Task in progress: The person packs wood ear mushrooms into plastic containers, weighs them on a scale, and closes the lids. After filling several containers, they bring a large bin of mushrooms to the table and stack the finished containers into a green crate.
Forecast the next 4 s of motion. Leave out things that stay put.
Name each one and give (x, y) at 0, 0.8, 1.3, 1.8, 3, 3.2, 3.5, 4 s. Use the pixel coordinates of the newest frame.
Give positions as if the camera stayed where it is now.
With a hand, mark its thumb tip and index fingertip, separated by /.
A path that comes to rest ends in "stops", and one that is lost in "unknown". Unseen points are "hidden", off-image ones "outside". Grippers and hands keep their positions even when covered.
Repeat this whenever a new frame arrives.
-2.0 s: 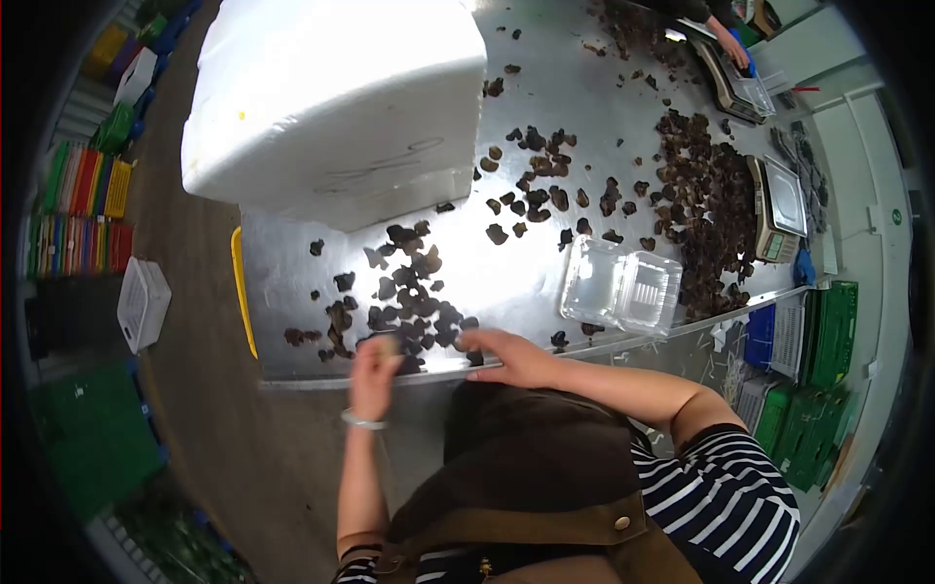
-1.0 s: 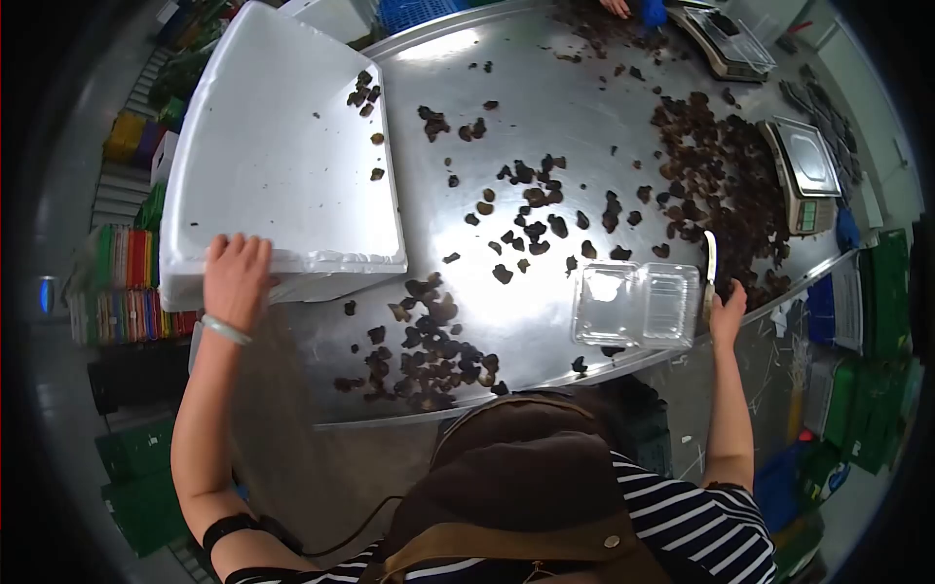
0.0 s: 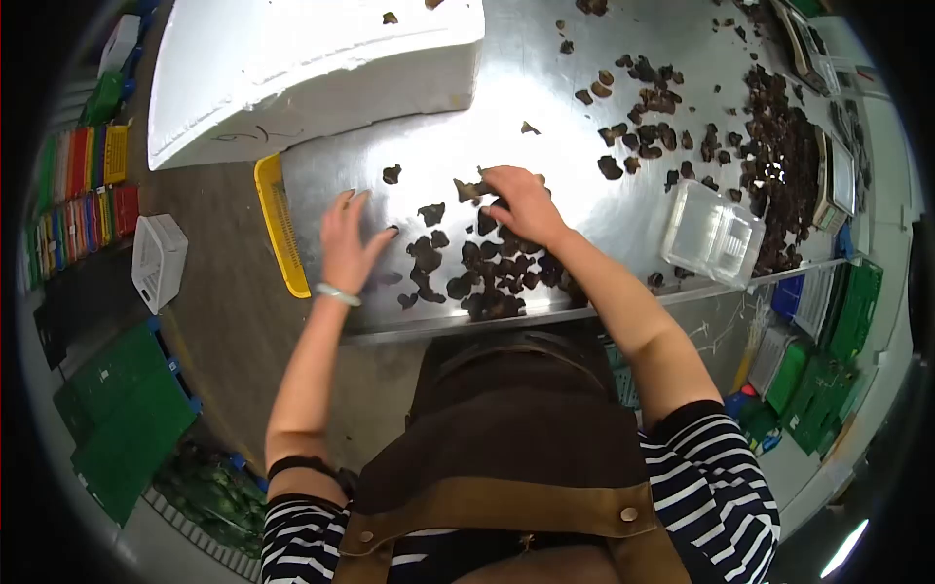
white foam box: (314, 66) (314, 66) (314, 66) (314, 66) (314, 66) (314, 66) (314, 66) (308, 28)
large handful of wood ear mushrooms: (489, 263) (468, 251) (400, 102) outside stops
small handful of wood ear mushrooms: hidden hidden (491, 258) (491, 258) (497, 293) (491, 284) (330, 109) hidden
left hand: (386, 231)/(365, 197) (478, 301)/(460, 248) (391, 150)/(329, 34) (271, 17)/outside (470, 316)/(463, 266) (494, 302)/(480, 261) (363, 127)/(337, 61) (296, 118)/(270, 57)
right hand: (489, 214)/(488, 180) (477, 299)/(469, 244) (378, 159)/(348, 16) outside (547, 292)/(529, 255) (494, 292)/(480, 257) (361, 117)/(333, 69) (530, 213)/(522, 178)

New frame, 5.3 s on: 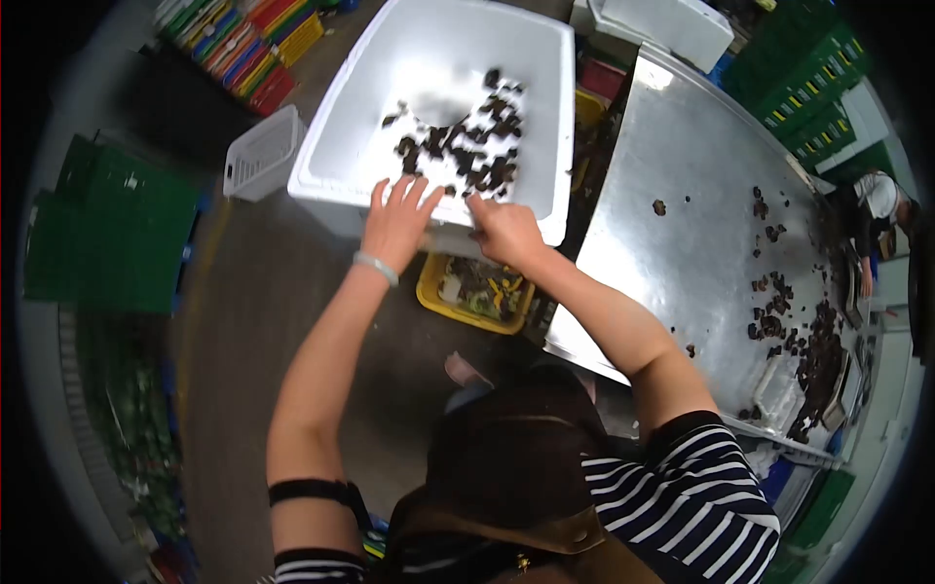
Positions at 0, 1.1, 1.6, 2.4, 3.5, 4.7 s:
white foam box: (441, 124) (469, 135) stops
left hand: (424, 233)/(440, 195) (270, 239)/(272, 239) (278, 79)/(272, 89) (340, 4)/(339, 7) outside outside
right hand: (481, 235)/(481, 207) (401, 151)/(406, 150) (389, 100)/(395, 103) outside outside outside

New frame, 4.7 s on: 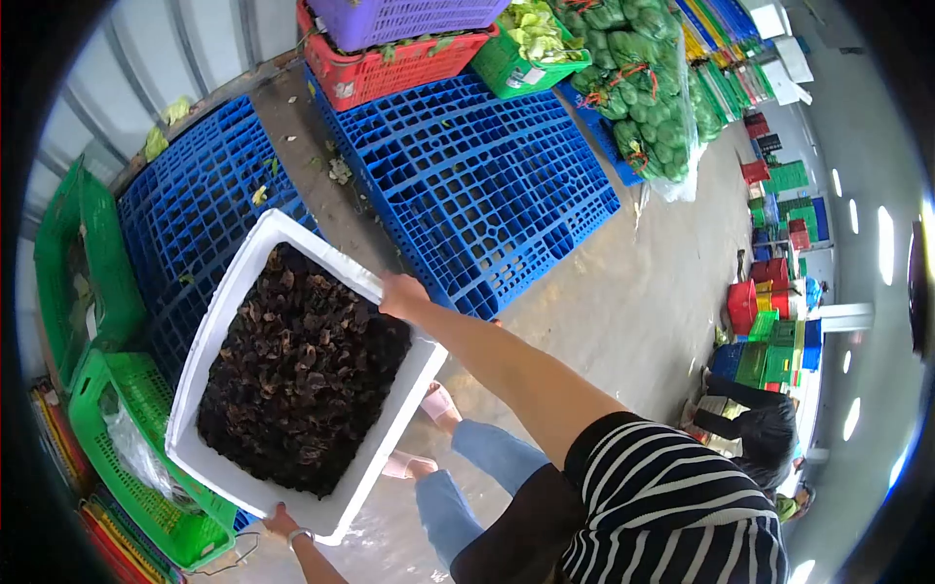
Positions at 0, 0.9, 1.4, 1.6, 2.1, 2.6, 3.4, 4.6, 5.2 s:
white foam box: (302, 374) (384, 520) outside outside outside outside outside outside outside
heap of wood ear mushrooms: (299, 372) (386, 521) outside outside outside outside outside outside (375, 583)
left hand: (280, 499)/(263, 507) outside outside outside outside outside outside outside outside
right hand: (385, 307)/(383, 281) (555, 396)/(545, 366) (644, 569)/(595, 567) (367, 459)/(270, 432) (175, 503)/(152, 506) (138, 445)/(122, 461) (128, 456)/(117, 470) outside (173, 514)/(199, 518)

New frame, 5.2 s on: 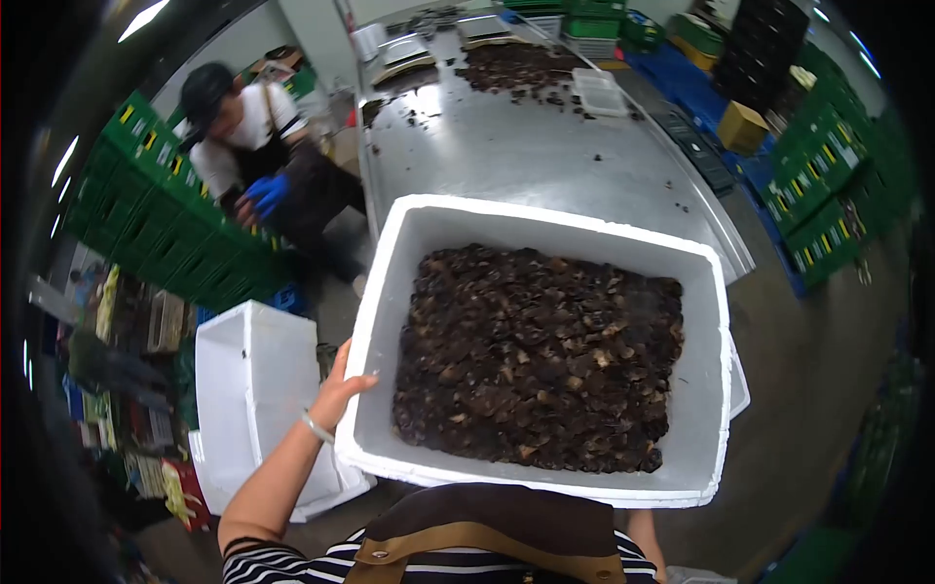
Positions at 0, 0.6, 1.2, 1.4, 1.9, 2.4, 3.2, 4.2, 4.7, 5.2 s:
white foam box: (538, 350) (534, 302) (553, 174) (550, 173) (557, 167) stops
heap of wood ear mushrooms: (538, 358) (537, 211) hidden hidden hidden (627, 163) stops
left hand: (374, 382)/(361, 338) (349, 206)/(358, 176) (376, 94)/(399, 91) (382, 78)/(396, 81) unknown
right hand: (693, 453)/(673, 440) (760, 361)/(729, 357) (731, 171)/(734, 206) (717, 143)/(727, 172) unknown

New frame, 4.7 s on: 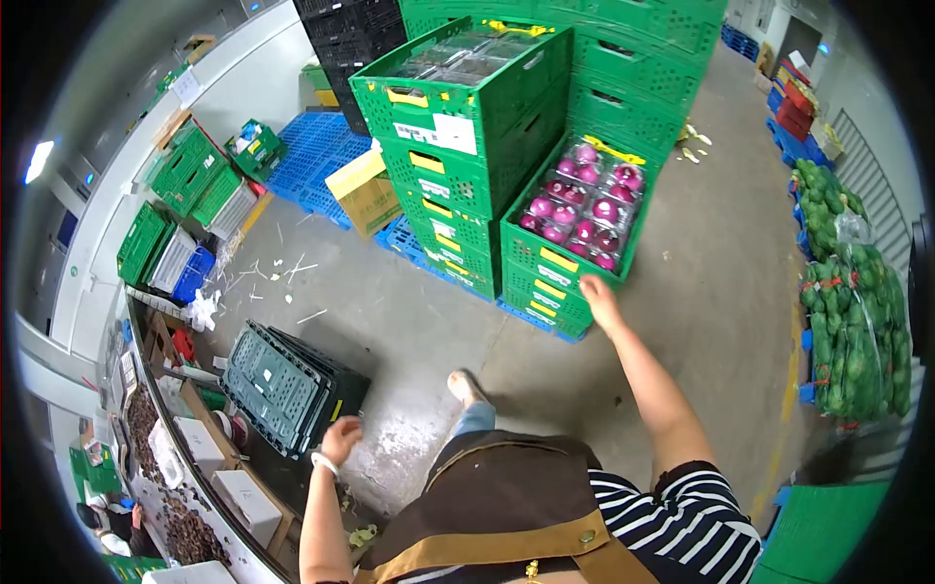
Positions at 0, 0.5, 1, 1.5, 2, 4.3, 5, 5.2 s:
left hand: (359, 434)/(357, 422) (362, 199)/(354, 181) (376, 151)/(382, 143) (421, 111)/(429, 114) (439, 93)/(448, 110) (86, 246)/(86, 246) (162, 429)/(166, 432) (163, 424)/(165, 425)
right hand: (582, 286)/(582, 280) (541, 172)/(543, 179) (539, 165)/(529, 168) (537, 83)/(533, 97) (513, 80)/(532, 94) (165, 277)/(164, 279) (147, 347)/(147, 349) (147, 368)/(149, 368)

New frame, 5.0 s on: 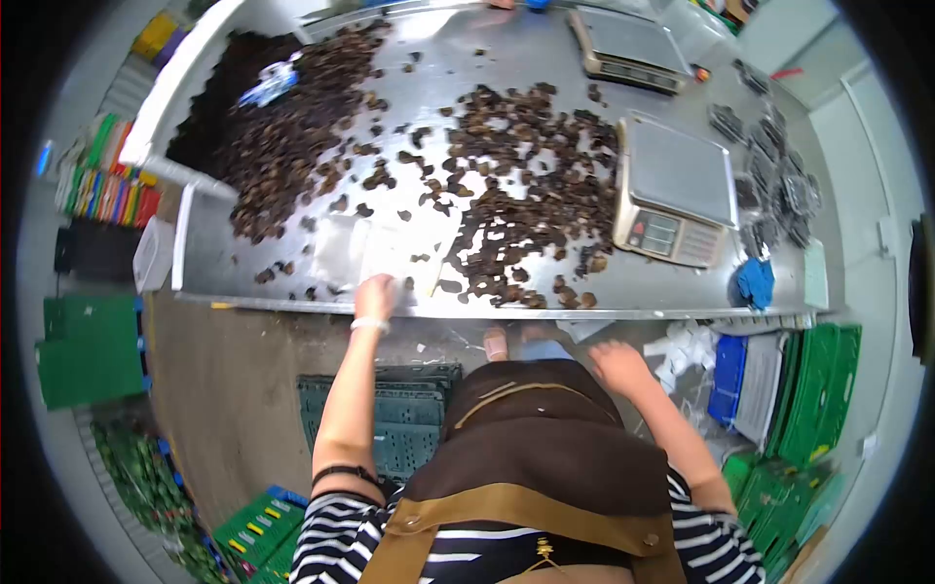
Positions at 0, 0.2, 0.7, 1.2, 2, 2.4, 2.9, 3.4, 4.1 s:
clear plastic clamshell container: (365, 255) (364, 258) (370, 246) (652, 147) hidden hidden (646, 143) stops
plastic-wrapped water bottle: (270, 82) (270, 82) (270, 82) (270, 82) (270, 82) (270, 82) (270, 82) (270, 82) (326, 119)
heap of wood ear mushrooms: (278, 124) (278, 124) (278, 124) (278, 124) (278, 124) (288, 136) (307, 132) (331, 136) (363, 135)
left hand: (391, 280)/(388, 279) (393, 293)/(388, 296) (373, 273)/(365, 280) (430, 202)/(410, 164) (254, 134)/(228, 132) (277, 126)/(261, 133) (381, 121)/(371, 93) (387, 145)/(376, 117) (321, 140)/(310, 115)
right hand: (595, 367)/(595, 360) (568, 321)/(570, 321) (510, 277)/(500, 268) (646, 186)/(644, 177) (358, 87)/(351, 63) (307, 86)/(318, 70) (419, 100)/(400, 77) (396, 139)/(388, 117) (406, 184)/(391, 163)

